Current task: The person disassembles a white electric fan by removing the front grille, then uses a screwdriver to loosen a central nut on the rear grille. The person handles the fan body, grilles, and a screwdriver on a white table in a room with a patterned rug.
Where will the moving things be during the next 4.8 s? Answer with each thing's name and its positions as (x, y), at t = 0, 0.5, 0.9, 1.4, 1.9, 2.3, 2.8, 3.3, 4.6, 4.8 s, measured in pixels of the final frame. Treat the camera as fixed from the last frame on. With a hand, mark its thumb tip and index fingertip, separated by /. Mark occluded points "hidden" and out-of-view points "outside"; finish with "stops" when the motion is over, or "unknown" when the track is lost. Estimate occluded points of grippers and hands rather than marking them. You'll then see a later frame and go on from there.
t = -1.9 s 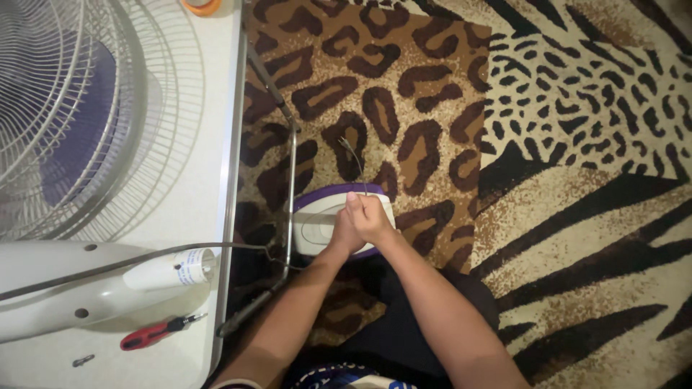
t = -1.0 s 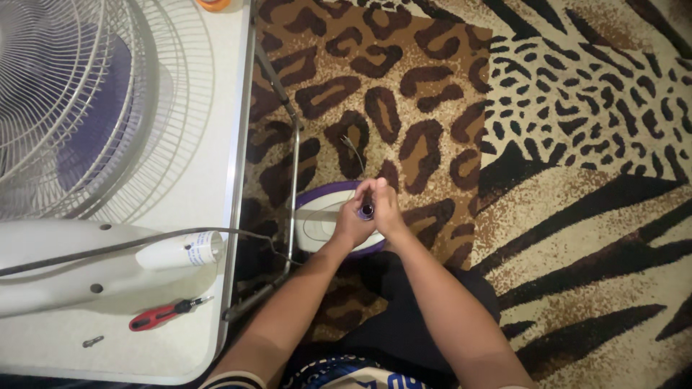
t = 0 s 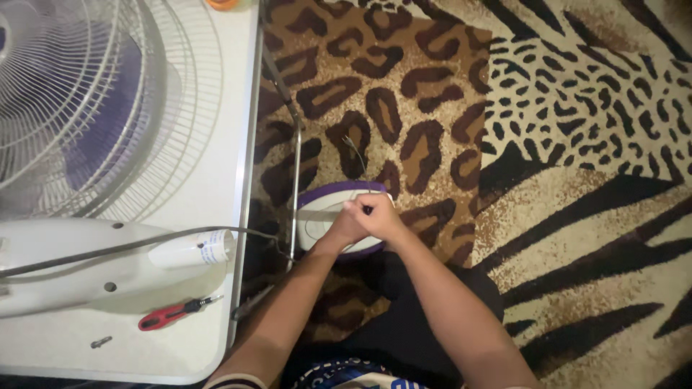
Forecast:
white fan body with motor housing: (86, 263) (86, 263) (86, 263) (86, 263) (86, 263) (86, 263) (86, 263) (86, 263) outside outside
fan stand pole with purple collar: (368, 210) (369, 211) (370, 212) (371, 214) (368, 217) (370, 213) (369, 213) (366, 212) (357, 227) (357, 227)
left hand: (382, 218)/(379, 209) (375, 208)/(374, 207) (378, 212)/(372, 194) (386, 219)/(376, 197) (381, 222)/(370, 215) (394, 217)/(374, 193) (381, 210)/(375, 204) (365, 253)/(337, 223) outside outside
right hand: (346, 205)/(359, 215) (364, 191)/(362, 210) (369, 192)/(361, 214) (398, 175)/(366, 193) (385, 181)/(360, 203) (388, 180)/(363, 201) (423, 175)/(387, 189) (377, 201)/(370, 198) (197, 305)/(199, 266) (196, 308)/(199, 270)

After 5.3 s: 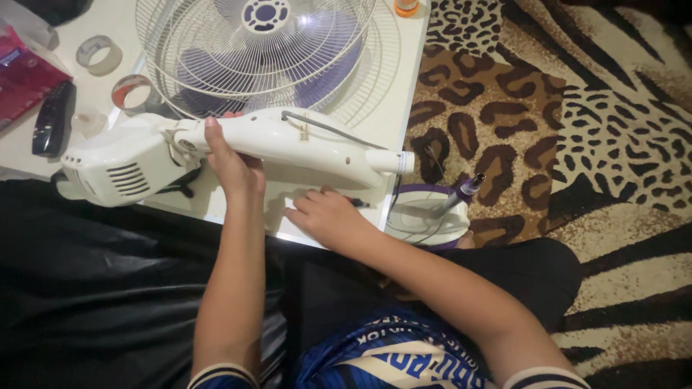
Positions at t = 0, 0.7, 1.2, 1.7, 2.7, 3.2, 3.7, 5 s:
white fan body with motor housing: (232, 136) (226, 139) (230, 131) (295, 68) (381, 58) (389, 69) (404, 68) (399, 81)
left hand: (208, 123)/(222, 114) (201, 126)/(222, 115) (212, 118)/(229, 109) (376, 51)/(342, 41) (511, 58)/(485, 37) (529, 73)/(506, 45) (558, 83)/(546, 62) (567, 106)/(564, 92)
right hand: (303, 221)/(290, 212) (360, 201)/(355, 198) (418, 141)/(412, 136) (490, 140)/(482, 138) (477, 161)/(474, 160) (474, 166)/(472, 165) (481, 172)/(479, 167) (475, 179)/(473, 173)

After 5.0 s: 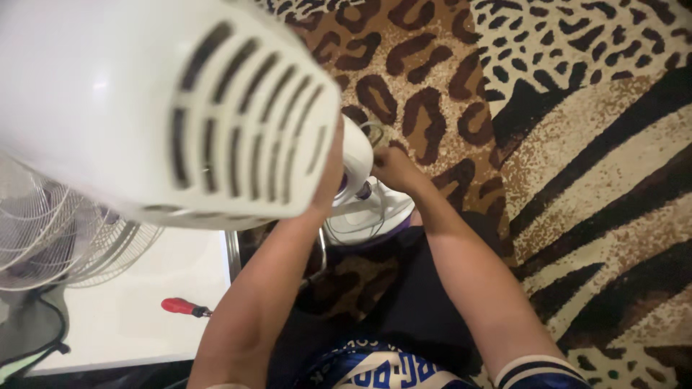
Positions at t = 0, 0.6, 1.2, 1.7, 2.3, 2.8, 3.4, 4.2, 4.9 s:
white fan body with motor housing: (216, 124) (224, 159) (220, 149) (240, 118) (327, 95) (348, 108) (353, 99) (345, 106) (345, 106)
red-handled screwdriver: (187, 308) (187, 308) (187, 308) (187, 308) (187, 308) (187, 308) (187, 308) (187, 308) (199, 288)
left hand: (335, 109)/(318, 99) (329, 118)/(312, 108) (344, 115)/(330, 107) (356, 124)/(345, 111) (395, 127)/(390, 114) (405, 145)/(403, 131) (404, 143)/(400, 125) (299, 199)/(264, 154) (181, 300)/(176, 287)
right hand: (364, 169)/(363, 161) (361, 175)/(363, 172) (368, 174)/(364, 168) (377, 167)/(371, 163) (380, 172)/(379, 157) (402, 179)/(398, 165) (397, 178)/(392, 166) (406, 168)/(402, 153) (397, 188)/(390, 182)

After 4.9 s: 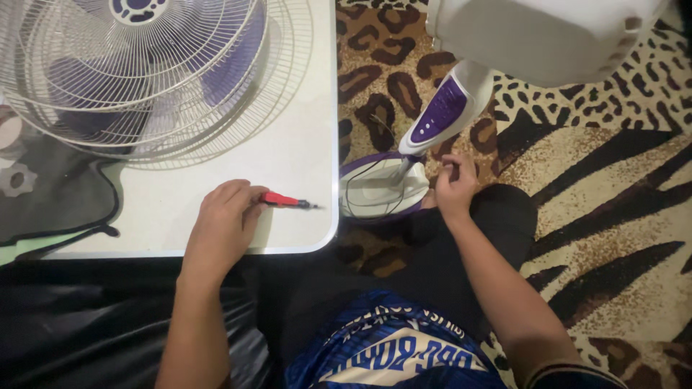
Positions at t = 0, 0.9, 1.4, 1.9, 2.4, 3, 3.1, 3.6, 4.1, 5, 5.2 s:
white fan body with motor housing: (503, 59) (503, 59) (418, 49) (375, 77) (406, 56) (393, 52) (395, 53) (402, 47) (397, 55) (459, 50) (459, 50)
red-handled screwdriver: (285, 201) (444, 174) (442, 151) hidden hidden hidden hidden hidden hidden (475, 146) (474, 169)
left hand: (263, 209)/(263, 194) (395, 199)/(391, 184) (431, 163)/(412, 138) (467, 140)/(427, 112) (477, 124)/(446, 104) (459, 123)/(444, 111) (461, 121)/(450, 113) (468, 120)/(462, 111) (445, 132)/(443, 119) (409, 149)/(379, 107) (361, 170)/(343, 141)
right hand: (448, 167)/(445, 159) (460, 168)/(449, 161) (436, 166)/(431, 150) (432, 164)/(417, 156) (437, 164)/(420, 159) (431, 146)/(435, 139) (429, 149)/(433, 138) (434, 144)/(426, 145) (438, 134)/(432, 135) (481, 137)/(476, 144) (484, 160)/(475, 167)

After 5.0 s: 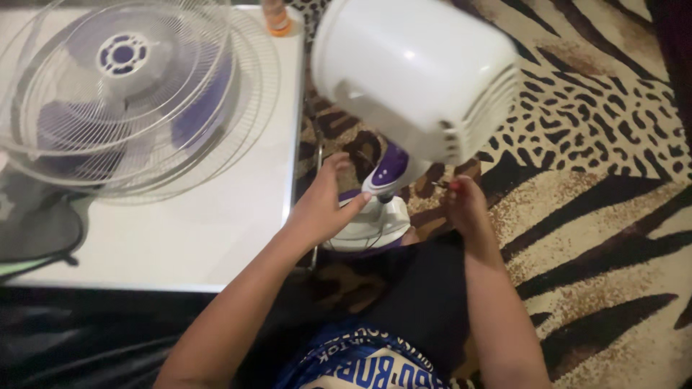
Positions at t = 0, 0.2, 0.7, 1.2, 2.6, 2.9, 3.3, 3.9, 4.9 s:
white fan body with motor housing: (411, 103) (411, 103) (411, 103) (411, 103) (411, 103) (411, 103) (444, 94) (453, 101) (427, 95)
red-handled screwdriver: (455, 186) (448, 211) (278, 260) (133, 272) (190, 248) (193, 239) (203, 238) (224, 225) (228, 229)
left hand: (368, 195)/(343, 154) (317, 215)/(305, 186) (205, 296)/(209, 270) (94, 269)/(121, 261) (166, 267)/(168, 245) (178, 251)/(188, 246) (212, 240)/(201, 246) (234, 221)/(223, 231) (240, 225)/(227, 236)
right hand: (460, 177)/(455, 183) (457, 202)/(449, 209) (282, 271)/(281, 257) (135, 294)/(128, 271) (210, 222)/(213, 219) (309, 208)/(327, 199) (388, 124)/(448, 109) (402, 118)/(412, 113) (379, 119)/(396, 109)

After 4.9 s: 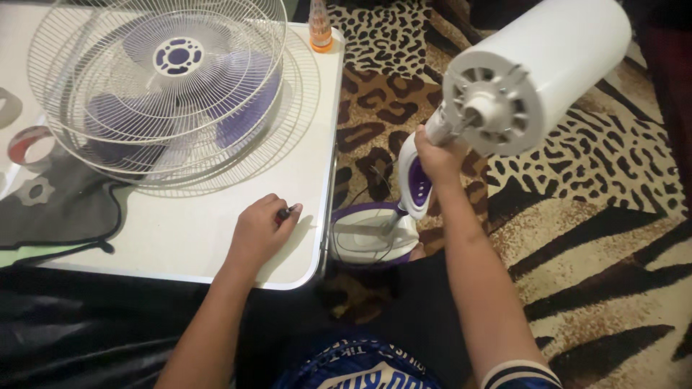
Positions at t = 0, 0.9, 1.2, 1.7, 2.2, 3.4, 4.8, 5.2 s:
white fan body with motor housing: (487, 103) (491, 102) (408, 143) stops
red-handled screwdriver: (284, 213) (271, 211) (270, 214) (244, 224) (225, 227) (233, 218) stops
white wire rear fan grille: (177, 56) (177, 56) (177, 56) (177, 56) (177, 56) (177, 56) (173, 34) (180, 26)
white plastic lock nut: (36, 191) (36, 191) (36, 191) (36, 191) (36, 191) (42, 194) (142, 209) hidden
left hand: (299, 208)/(284, 218) (285, 211)/(279, 215) (283, 220)/(283, 214) (260, 230)/(244, 207) (237, 228)/(232, 218) (50, 201)/(35, 200) (128, 211)/(109, 195) (124, 205)/(90, 183)
right hand: (421, 130)/(434, 122) (426, 133)/(450, 130) (387, 198)/(412, 181) (274, 206)/(267, 202) (263, 223)/(256, 205) (270, 206)/(269, 192) (262, 109)/(255, 118) (290, 155)/(298, 113)

